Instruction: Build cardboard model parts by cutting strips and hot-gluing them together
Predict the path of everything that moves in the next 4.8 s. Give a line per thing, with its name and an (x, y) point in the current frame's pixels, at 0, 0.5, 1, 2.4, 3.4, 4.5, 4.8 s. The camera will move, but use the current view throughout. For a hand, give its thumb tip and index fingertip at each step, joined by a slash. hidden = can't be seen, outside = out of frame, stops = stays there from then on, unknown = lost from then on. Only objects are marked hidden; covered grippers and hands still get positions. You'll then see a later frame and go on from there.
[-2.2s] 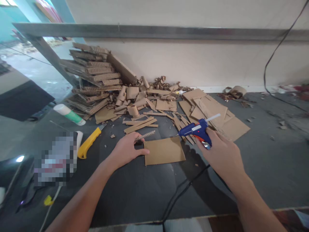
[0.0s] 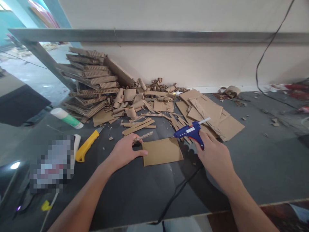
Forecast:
blue hot glue gun: (192, 131) (198, 130) (188, 134) (181, 124) stops
narrow corrugated cardboard strip: (143, 137) (143, 137) (142, 137) (149, 139) (157, 142) stops
left hand: (147, 151)/(140, 144) (148, 151)/(140, 144) (146, 153)/(140, 143) (142, 142)/(144, 142) (145, 144)/(146, 144) (146, 146)/(148, 147) (149, 152)/(148, 147)
right hand: (197, 140)/(197, 133) (201, 139)/(204, 133) (186, 144)/(188, 141) (173, 137)/(170, 132) (171, 139)/(166, 138) (171, 140)/(164, 142) (171, 141)/(164, 142)

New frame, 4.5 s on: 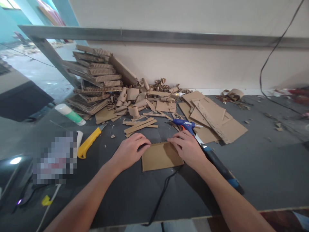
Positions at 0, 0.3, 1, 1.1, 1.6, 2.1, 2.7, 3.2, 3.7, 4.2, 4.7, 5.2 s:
rectangular cardboard panel: (161, 157) (161, 157) (161, 157) (161, 157) (161, 156) (161, 153) (162, 143) (162, 143) (160, 144) (159, 143) (159, 147) (157, 148)
narrow corrugated cardboard strip: (158, 144) (159, 144) (158, 144) (158, 143) (158, 144) (158, 140) (161, 131) (161, 131) (160, 132) (160, 133) (158, 136) (157, 137)
left hand: (148, 145)/(150, 146) (151, 151)/(150, 146) (149, 158)/(147, 144) (149, 156)/(146, 145) (145, 158)/(137, 149) (145, 148)/(137, 145) (142, 135)/(141, 134) (142, 135)/(141, 134) (142, 136)/(139, 130) (141, 135)/(137, 127) (147, 138)/(144, 136) (146, 139)/(144, 137)
right hand: (173, 140)/(166, 142) (173, 140)/(166, 142) (168, 148)/(167, 135) (166, 153)/(166, 135) (171, 143)/(176, 134) (174, 139)/(178, 132) (179, 134)/(181, 131) (180, 134)/(182, 133) (179, 135)/(181, 134) (178, 136)/(180, 134) (177, 137)/(178, 136) (176, 138)/(176, 137)

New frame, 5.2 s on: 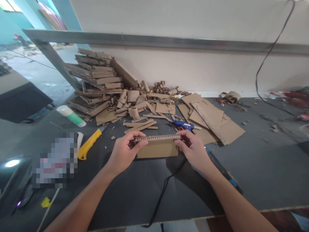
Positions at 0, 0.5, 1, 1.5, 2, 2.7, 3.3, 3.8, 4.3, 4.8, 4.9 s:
blue hot glue gun: (183, 126) (183, 126) (183, 126) (183, 126) (183, 126) (185, 127) (183, 126) (184, 119) (193, 118) (178, 128) (176, 128)
rectangular cardboard panel: (157, 149) (157, 149) (158, 153) (158, 154) (157, 153) (148, 143) (149, 140) stops
narrow corrugated cardboard strip: (157, 138) (157, 138) (160, 141) (159, 142) (159, 141) (149, 130) (149, 128) (151, 128) (151, 135) (149, 137) (149, 137)
left hand: (147, 140)/(144, 138) (147, 139)/(144, 137) (150, 143)/(147, 140) (149, 144)/(147, 141) (148, 140)/(144, 135) (137, 129)/(134, 130) (137, 130)/(136, 131) (138, 131)/(136, 130) (140, 140)/(141, 137) (143, 140)/(142, 138) (143, 141)/(142, 137)
right hand: (175, 139)/(176, 138) (175, 140)/(175, 139) (171, 143)/(171, 139) (170, 143)/(171, 141) (170, 142)/(171, 141) (184, 132)/(191, 131) (188, 133)/(187, 134) (186, 129)/(189, 128) (187, 131)/(190, 128) (175, 140)/(182, 130) (174, 140)/(181, 131)

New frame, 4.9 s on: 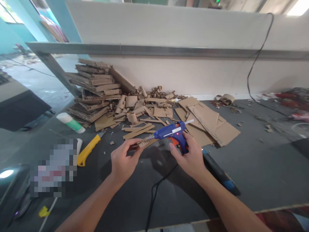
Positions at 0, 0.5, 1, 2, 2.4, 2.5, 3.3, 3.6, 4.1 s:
blue hot glue gun: (173, 131) (172, 132) (177, 128) (184, 124) (184, 124) (182, 124) (183, 125) (182, 126) (165, 138)
rectangular cardboard panel: (149, 143) (150, 143) (149, 141) (157, 157) stops
narrow corrugated cardboard strip: (147, 141) (146, 141) (145, 136) (152, 146) stops
narrow corrugated cardboard strip: (138, 131) (138, 131) (138, 131) (138, 131) (138, 131) (138, 131) (139, 125) (137, 124) (134, 125)
left hand: (142, 145)/(141, 142) (141, 144)/(140, 141) (138, 141)/(135, 139) (144, 148)/(139, 138) (135, 138)/(137, 135) (135, 136)/(137, 135) (130, 134)/(130, 133) (128, 132)/(127, 132) (128, 132)/(127, 129)
right hand: (171, 144)/(178, 135) (173, 143)/(177, 133) (178, 138)/(182, 130) (179, 132)/(183, 133) (179, 131)/(181, 133) (179, 131)/(181, 133) (179, 131)/(180, 132) (178, 133)/(180, 133) (166, 148)/(171, 140)

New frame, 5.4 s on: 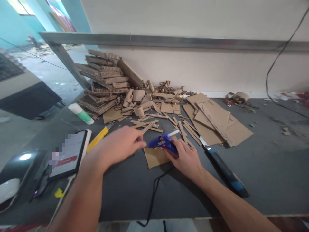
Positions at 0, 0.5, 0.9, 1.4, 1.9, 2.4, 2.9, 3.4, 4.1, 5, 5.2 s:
blue hot glue gun: (163, 142) (163, 143) (163, 143) (166, 141) (167, 140) (171, 138) (175, 136) (178, 134) (183, 132) (193, 129) (195, 127)
rectangular cardboard panel: (157, 157) (158, 156) (158, 156) (159, 154) (159, 153) (160, 152) (161, 151) (162, 150) stops
narrow corrugated cardboard strip: hidden hidden hidden (149, 144) (150, 143) (153, 142) (156, 141) (157, 140) stops
left hand: (145, 144)/(138, 149) (151, 166)/(153, 160) (151, 168)/(155, 159) (151, 167)/(154, 159) (152, 166)/(153, 158) (152, 166)/(153, 157) stops
right hand: (166, 149)/(169, 142) (168, 148)/(169, 144) (170, 148)/(168, 141) (173, 147)/(171, 139) (176, 145)/(173, 138) (180, 144)/(176, 136) (185, 142)/(181, 134) (188, 141)/(184, 133) (193, 140)/(189, 130) (200, 138)/(197, 129) (200, 135)/(200, 127)

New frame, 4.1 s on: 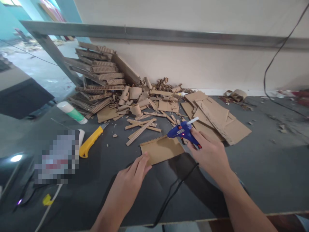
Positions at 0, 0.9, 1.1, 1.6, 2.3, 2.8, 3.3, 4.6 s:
blue hot glue gun: (182, 131) (192, 128) (194, 126) (191, 121) (165, 137) (160, 140) (161, 140) (170, 137)
rectangular cardboard panel: (162, 150) (162, 148) (162, 149) (158, 156) stops
narrow corrugated cardboard strip: (157, 139) (158, 138) (157, 139) (151, 145) stops
narrow corrugated cardboard strip: (141, 131) (141, 131) (141, 131) (141, 131) (142, 130) (143, 128) (144, 128) (140, 124)
left hand: (149, 168)/(150, 158) (149, 169)/(150, 156) (147, 169)/(149, 157) (134, 152)/(136, 150) (137, 128)/(135, 131) (134, 128)/(134, 126) (137, 132)/(139, 127) (151, 154)/(149, 131)
right hand: (192, 139)/(189, 129) (200, 137)/(197, 128) (199, 135)/(200, 126) (184, 132)/(191, 130) (170, 145)/(171, 137) (167, 146)/(167, 139) (169, 146)/(168, 139) (180, 144)/(177, 137)

